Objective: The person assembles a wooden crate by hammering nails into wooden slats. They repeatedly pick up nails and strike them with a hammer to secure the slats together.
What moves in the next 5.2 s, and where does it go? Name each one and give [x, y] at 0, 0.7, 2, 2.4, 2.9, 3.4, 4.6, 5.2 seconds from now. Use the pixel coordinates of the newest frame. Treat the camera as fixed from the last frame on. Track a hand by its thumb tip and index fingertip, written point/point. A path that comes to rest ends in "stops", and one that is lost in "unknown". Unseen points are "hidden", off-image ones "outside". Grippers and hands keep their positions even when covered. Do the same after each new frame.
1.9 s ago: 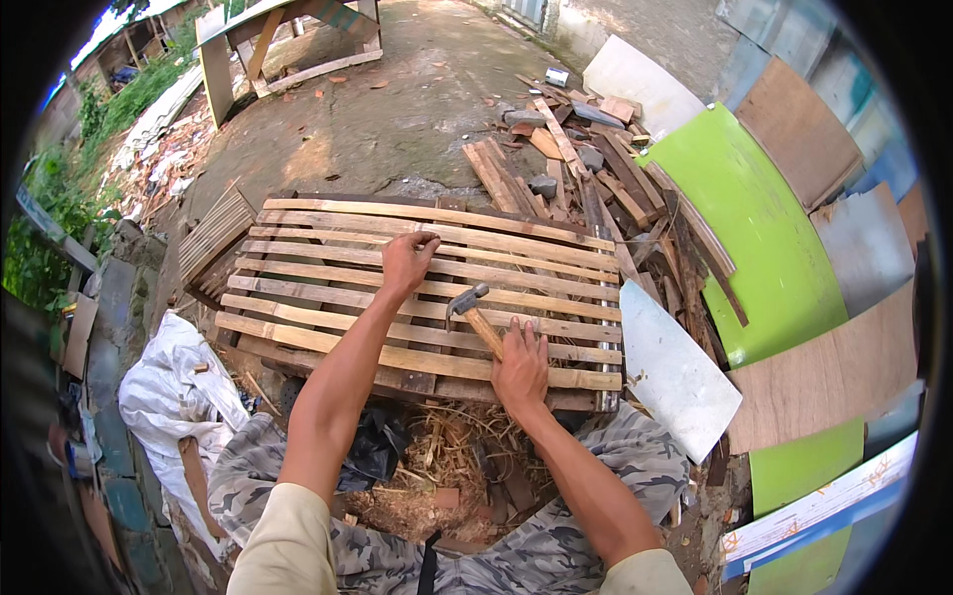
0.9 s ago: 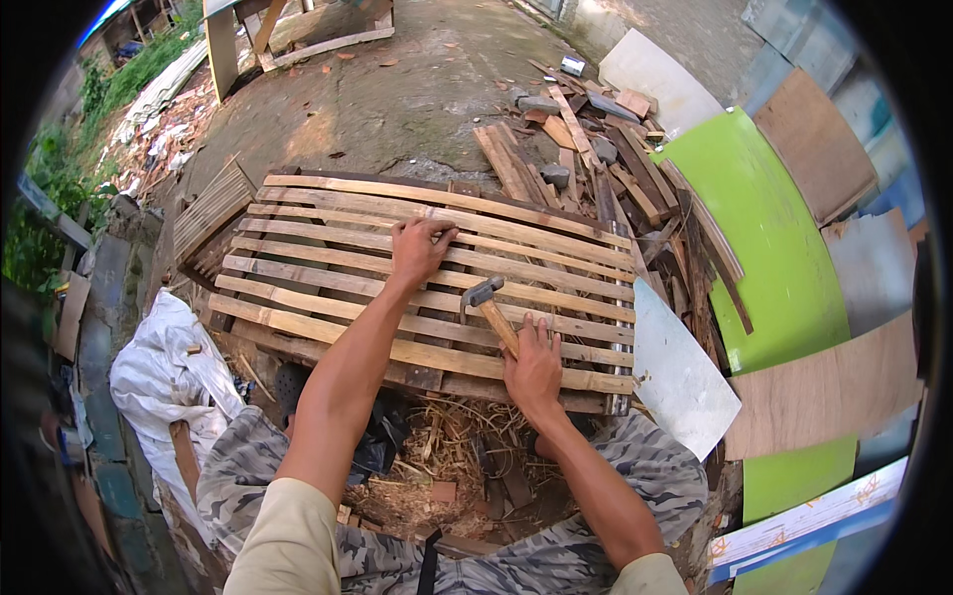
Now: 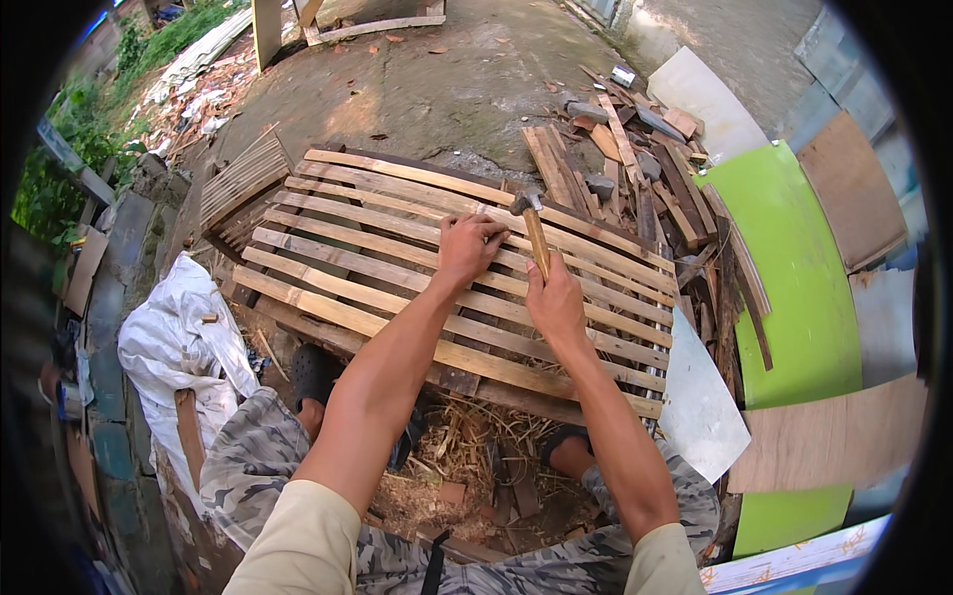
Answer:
claw hammer with wooden handle: [536, 237] [539, 238] [537, 240] [548, 245] [557, 283] [531, 239] [532, 257] [558, 212]
left hand: [507, 235]/[504, 230] [509, 237]/[505, 230] [507, 238]/[504, 232] [507, 237]/[504, 232] [482, 256]/[469, 219] [487, 263]/[476, 223] [487, 269]/[477, 227] [481, 263]/[469, 223]
right hand: [529, 265]/[541, 267] [534, 267]/[547, 269] [531, 270]/[546, 271] [534, 273]/[549, 274] [553, 308]/[551, 304] [532, 275]/[546, 256] [537, 280]/[548, 264] [546, 252]/[557, 248]

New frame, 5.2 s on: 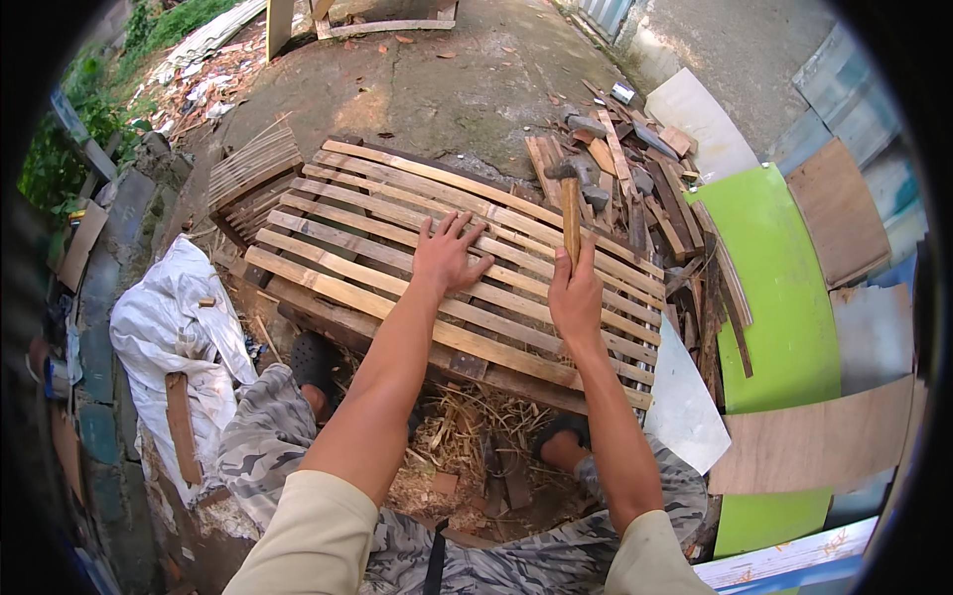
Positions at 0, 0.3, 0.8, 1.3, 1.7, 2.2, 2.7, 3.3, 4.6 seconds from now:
claw hammer with wooden handle: [570, 217] [549, 254] [541, 225] [571, 209] [564, 274] [561, 328] [499, 299] stops
right hand: [558, 252]/[566, 249] [546, 275]/[556, 272] [539, 262]/[550, 270] [552, 248]/[558, 261] [560, 307]/[570, 319] [559, 361]/[574, 356] [505, 331]/[528, 313] stops

